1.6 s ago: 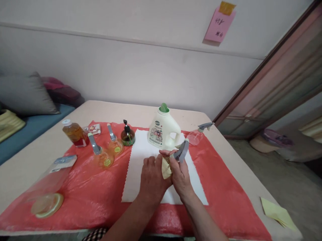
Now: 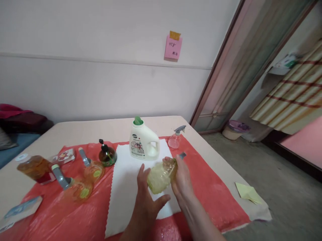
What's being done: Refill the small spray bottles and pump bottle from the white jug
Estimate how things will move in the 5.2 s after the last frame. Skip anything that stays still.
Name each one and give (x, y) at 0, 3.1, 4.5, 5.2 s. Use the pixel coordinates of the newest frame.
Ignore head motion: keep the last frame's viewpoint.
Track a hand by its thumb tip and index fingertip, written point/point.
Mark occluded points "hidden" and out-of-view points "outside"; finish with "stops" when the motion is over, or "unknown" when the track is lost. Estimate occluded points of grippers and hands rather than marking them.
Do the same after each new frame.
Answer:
yellow spray bottle: (163, 175) (179, 150) stops
yellow spray bottle: (78, 190) (168, 202) hidden (127, 181)
gray spray head with green collar: (60, 177) (168, 157) (166, 177) hidden
left hand: (157, 186)/(150, 171) (167, 202)/(170, 187) unknown
right hand: (176, 154)/(170, 159) (171, 166)/(165, 167) (172, 175)/(168, 174) (148, 148)/(152, 143)

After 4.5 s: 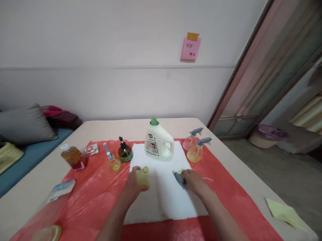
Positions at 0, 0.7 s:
right hand: (187, 177)/(182, 176) (163, 148)/(166, 143)

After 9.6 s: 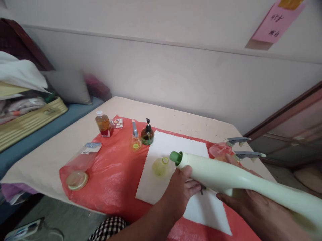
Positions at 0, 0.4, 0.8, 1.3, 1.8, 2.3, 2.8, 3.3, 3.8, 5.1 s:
yellow spray bottle: (160, 167) (160, 167) (160, 167) (160, 167) (160, 167) (168, 167) (184, 175) (184, 174) (193, 184) (211, 189)
gray spray head with green collar: hidden (194, 180) (194, 180) (194, 180) (207, 176) (319, 183) (236, 174) (219, 168) (229, 167) (284, 178)
white jug with green spout: (236, 184) (229, 166) (185, 140) stops
left hand: (189, 166)/(192, 165) (205, 189)/(198, 181) (197, 195)/(194, 188) (196, 195)/(192, 189) (173, 167)/(169, 160) (169, 174)/(169, 158) (181, 182)/(187, 163) (179, 180)/(183, 164) (198, 194)/(184, 161) (207, 203)/(193, 175)

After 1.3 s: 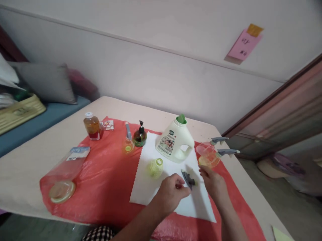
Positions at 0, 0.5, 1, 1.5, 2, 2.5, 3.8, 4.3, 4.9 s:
yellow spray bottle: (155, 168) (155, 168) (161, 167) (178, 174) (178, 173) (186, 181) (202, 184) (202, 187) (198, 179)
gray spray head with green collar: (188, 179) (197, 173) (280, 171) (224, 170) (211, 165) (218, 164) (255, 169) (258, 171) (249, 169)
left hand: (189, 191)/(185, 186) (169, 167)/(164, 161) (163, 174)/(162, 159) (174, 180)/(180, 163) (173, 178)/(176, 164) (191, 190)/(177, 161) (199, 197)/(186, 173) (187, 176)/(193, 186) (191, 188)/(177, 165)
right hand: (201, 170)/(196, 165) (196, 175)/(193, 176) (229, 166)/(227, 160) (199, 171)/(194, 163) (191, 168)/(188, 162) (196, 165)/(185, 164) (228, 166)/(212, 165) (230, 167)/(214, 167) (225, 167)/(211, 163)

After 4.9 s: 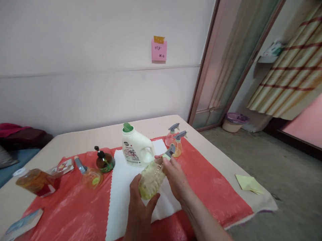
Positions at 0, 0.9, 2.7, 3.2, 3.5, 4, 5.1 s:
yellow spray bottle: (152, 179) (181, 161) stops
gray spray head with green collar: (170, 152) (190, 146) (188, 147) stops
yellow spray bottle: (92, 178) (92, 178) (118, 175) (151, 202) (152, 205) (150, 194) (123, 177)
gray spray head with orange collar: (80, 165) (80, 165) (111, 163) (149, 167) (155, 160) (159, 157) (173, 150)
left hand: (154, 191)/(138, 175) (148, 190)/(140, 174) (127, 176)/(111, 168) (156, 205)/(150, 174) (144, 192)/(151, 180) (141, 183)/(156, 188) (120, 178)/(121, 173)
right hand: (165, 156)/(159, 157) (182, 152)/(184, 151) (140, 175)/(139, 165) (143, 178)/(143, 180) (149, 170)/(147, 178) (153, 163)/(149, 168) (171, 156)/(171, 157)

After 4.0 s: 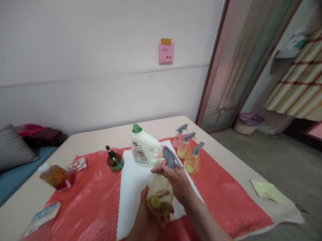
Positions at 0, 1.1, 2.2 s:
yellow spray bottle: (160, 194) (134, 176) (135, 187)
gray spray head with orange collar: (169, 157) (183, 151) (173, 172)
left hand: (151, 182)/(165, 189) (130, 177)/(131, 172) (138, 185)/(122, 170)
right hand: (163, 163)/(159, 168) (181, 158)/(181, 159) (149, 151)/(150, 142)

